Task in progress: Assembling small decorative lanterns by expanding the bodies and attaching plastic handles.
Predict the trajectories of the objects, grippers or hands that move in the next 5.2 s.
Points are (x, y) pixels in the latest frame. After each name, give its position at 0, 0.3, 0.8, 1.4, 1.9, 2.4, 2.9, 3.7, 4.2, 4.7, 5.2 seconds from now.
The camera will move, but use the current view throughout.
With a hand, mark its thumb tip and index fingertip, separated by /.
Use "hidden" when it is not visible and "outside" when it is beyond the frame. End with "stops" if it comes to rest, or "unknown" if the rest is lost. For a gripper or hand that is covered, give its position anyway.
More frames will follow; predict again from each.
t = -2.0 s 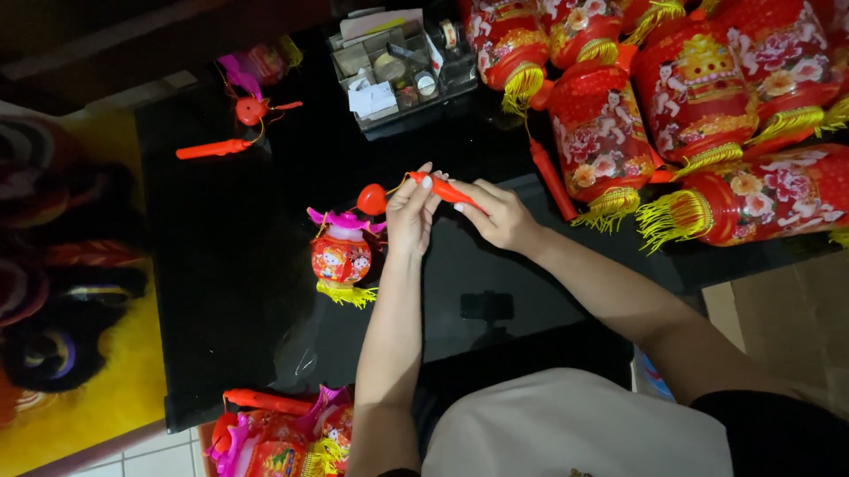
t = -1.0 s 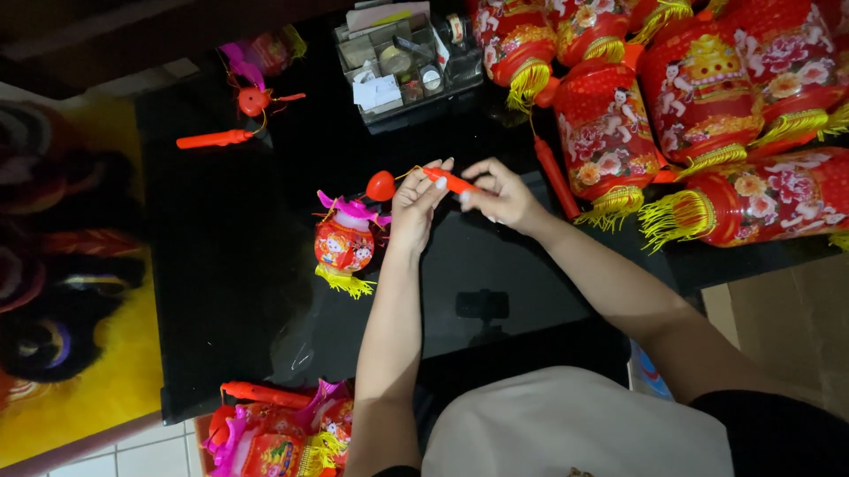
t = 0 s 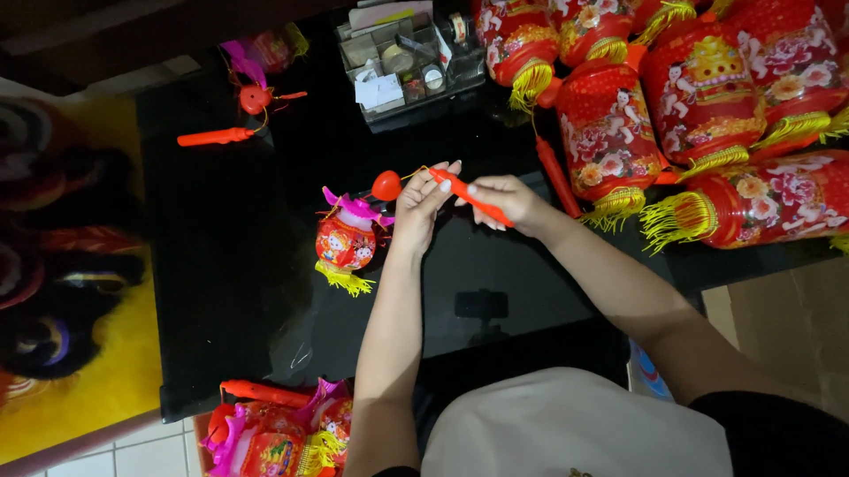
small red lantern with pink top and yellow tassel: (345, 242) (345, 242) (345, 242) (345, 242) (345, 242) (345, 242) (438, 252) (452, 205) (441, 216) (458, 247) (447, 223)
red plastic lantern handle: (472, 197) (464, 187) (471, 201) (470, 203) (477, 205) (494, 190) (487, 202) (516, 160) (495, 199) (504, 232) (490, 199)
left hand: (449, 183)/(446, 164) (452, 185)/(446, 166) (452, 183)/(449, 165) (456, 194)/(458, 170) (462, 194)/(461, 172) (435, 219)/(405, 181) (439, 246)/(396, 184) (430, 215)/(445, 193) (424, 235)/(437, 191) (446, 284)/(465, 221) (453, 253)/(428, 186)
right hand: (468, 186)/(467, 207) (465, 199)/(466, 176) (469, 195)/(461, 186) (472, 183)/(483, 224) (473, 178)/(487, 219) (488, 178)/(477, 191) (486, 189)/(474, 197) (527, 144)/(503, 147) (500, 180)/(485, 178) (507, 210)/(488, 220) (493, 206)/(487, 188)

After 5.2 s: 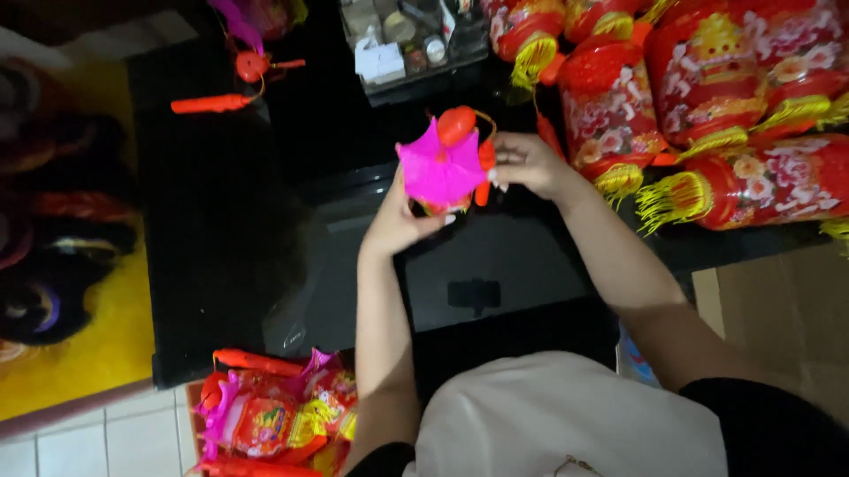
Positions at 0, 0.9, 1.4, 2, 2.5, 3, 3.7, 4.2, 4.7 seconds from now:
small red lantern with pink top and yellow tassel: (440, 179) (496, 255) (405, 227) (328, 196) stops
red plastic lantern handle: (486, 170) (533, 214) (493, 201) (488, 183) (482, 176) (469, 162) stops
left hand: (446, 222)/(424, 152) (499, 285)/(507, 283) (414, 238)/(386, 205) (502, 209)/(489, 230) (473, 162)/(478, 144) (461, 162)/(460, 141) (447, 156)/(444, 138) (441, 154)/(442, 139) (438, 150)/(435, 145)
right hand: (488, 177)/(483, 158) (568, 273)/(540, 255) (489, 196)/(472, 184) (485, 166)/(468, 169) (481, 163)/(464, 166) (475, 174)/(468, 167) (482, 161)/(486, 178) (485, 158)/(494, 185) (482, 165)/(491, 177)

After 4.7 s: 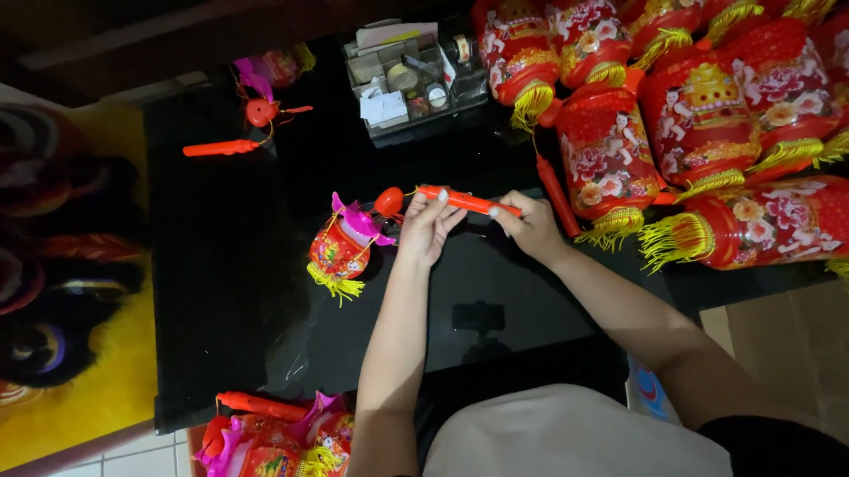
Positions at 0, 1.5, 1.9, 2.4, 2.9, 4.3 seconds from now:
small red lantern with pink top and yellow tassel: (341, 249) (341, 249) (341, 245) (361, 231) (353, 233) (334, 252)
red plastic lantern handle: (471, 203) (459, 232) (476, 226) (525, 170) (471, 212) (501, 197)
blue and white battery: hidden (433, 202) (453, 206) (474, 234) (459, 215) (481, 189)
blue and white battery: hidden hidden hidden (466, 238) (453, 221) (488, 179)
left hand: (446, 194)/(443, 188) (418, 186)/(439, 190) (446, 187)/(466, 192) (476, 203)/(498, 212) (446, 183)/(469, 180) (447, 188)/(454, 183)
right hand: (490, 208)/(498, 219) (484, 245)/(465, 238) (472, 235)/(473, 221) (544, 147)/(536, 144) (454, 225)/(454, 191) (481, 198)/(485, 182)

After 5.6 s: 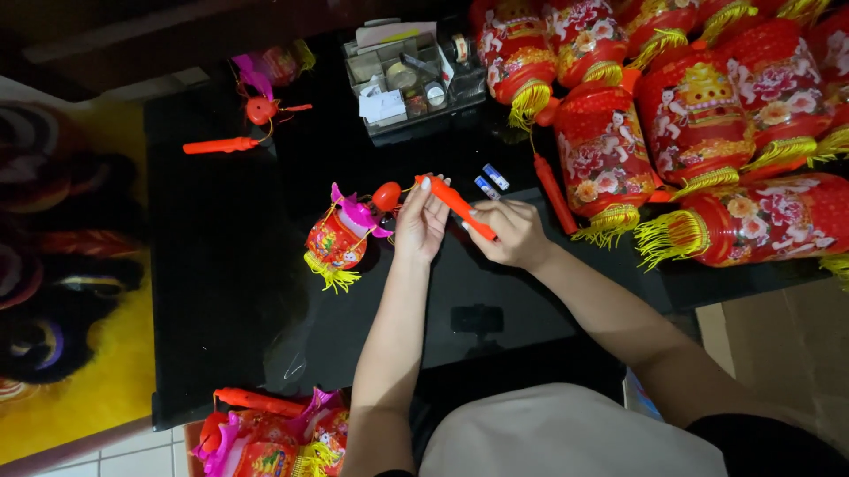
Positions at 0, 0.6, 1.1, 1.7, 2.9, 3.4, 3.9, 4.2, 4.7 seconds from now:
right hand: (467, 215)/(474, 217) (467, 213)/(477, 200) (477, 204)/(480, 217) (465, 220)/(475, 201) (462, 219)/(473, 208) (466, 217)/(477, 207) (470, 214)/(473, 206) (465, 216)/(468, 205) (470, 213)/(468, 222)

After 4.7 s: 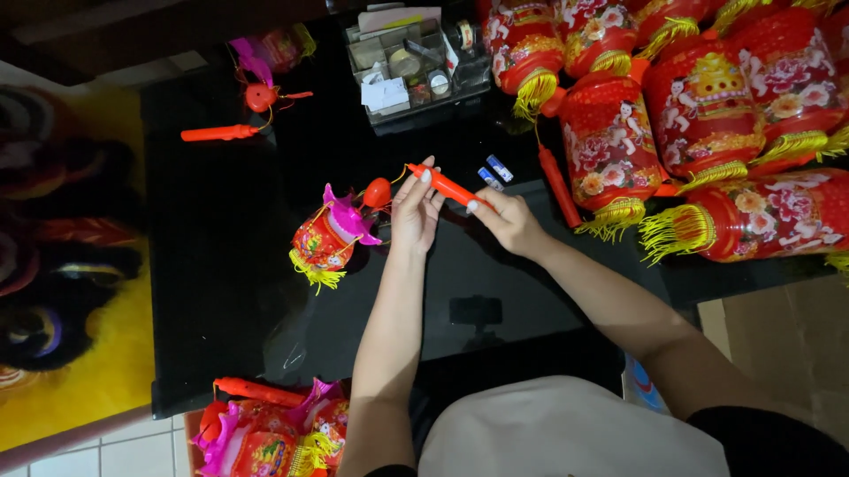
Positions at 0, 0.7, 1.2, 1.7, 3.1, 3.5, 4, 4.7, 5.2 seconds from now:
red plastic lantern handle: (454, 189) (457, 189) (462, 188) (462, 188) (469, 192) (464, 193) (463, 192) (472, 198) (477, 198)
left hand: (430, 176)/(431, 163) (432, 173)/(431, 164) (433, 175)/(430, 158) (436, 175)/(432, 163) (448, 183)/(442, 163) (450, 183)/(443, 165) (450, 183)/(442, 167) (464, 194)/(454, 170) (474, 228)/(467, 198)
right hand: (473, 205)/(471, 213) (473, 203)/(474, 206) (480, 185)/(477, 207) (478, 194)/(482, 197) (468, 207)/(475, 191) (475, 196)/(478, 213) (477, 200)/(465, 188) (468, 212)/(462, 197) (490, 205)/(488, 221)

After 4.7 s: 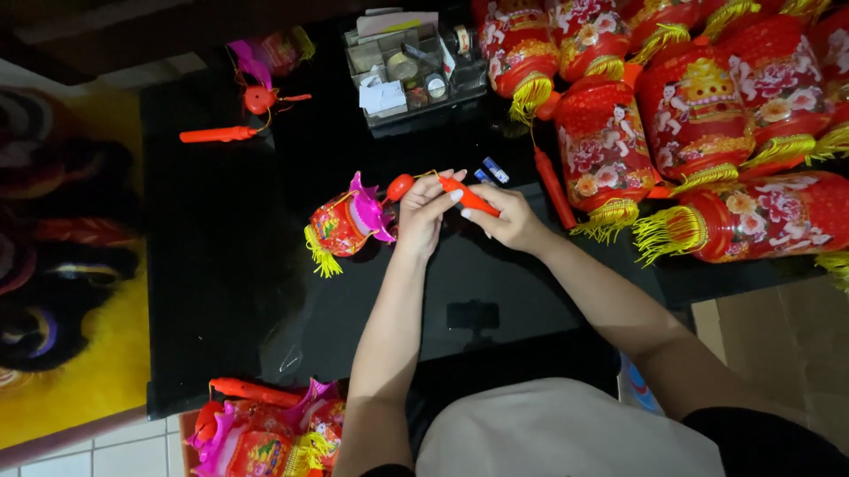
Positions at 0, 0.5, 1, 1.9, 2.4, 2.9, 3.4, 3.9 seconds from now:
small red lantern with pink top and yellow tassel: (341, 225) (341, 225) (431, 234) (450, 244) (438, 245) (446, 247) (448, 240) (467, 241)
red plastic lantern handle: (470, 197) (474, 198) (491, 190) (499, 215) (483, 227) (481, 231) (480, 229) (491, 217)
left hand: (462, 193)/(452, 170) (471, 226)/(464, 197) (434, 255)/(401, 182) (408, 245)/(442, 207) (406, 253)/(432, 219) (419, 239)/(437, 217) (418, 236)/(436, 218) (464, 285)/(448, 220)
right hand: (465, 212)/(459, 196) (487, 204)/(485, 220) (498, 190)/(480, 180) (504, 211)/(483, 205) (492, 217)/(472, 206) (489, 220)/(467, 208) (488, 217)/(467, 208) (492, 224)/(487, 216)

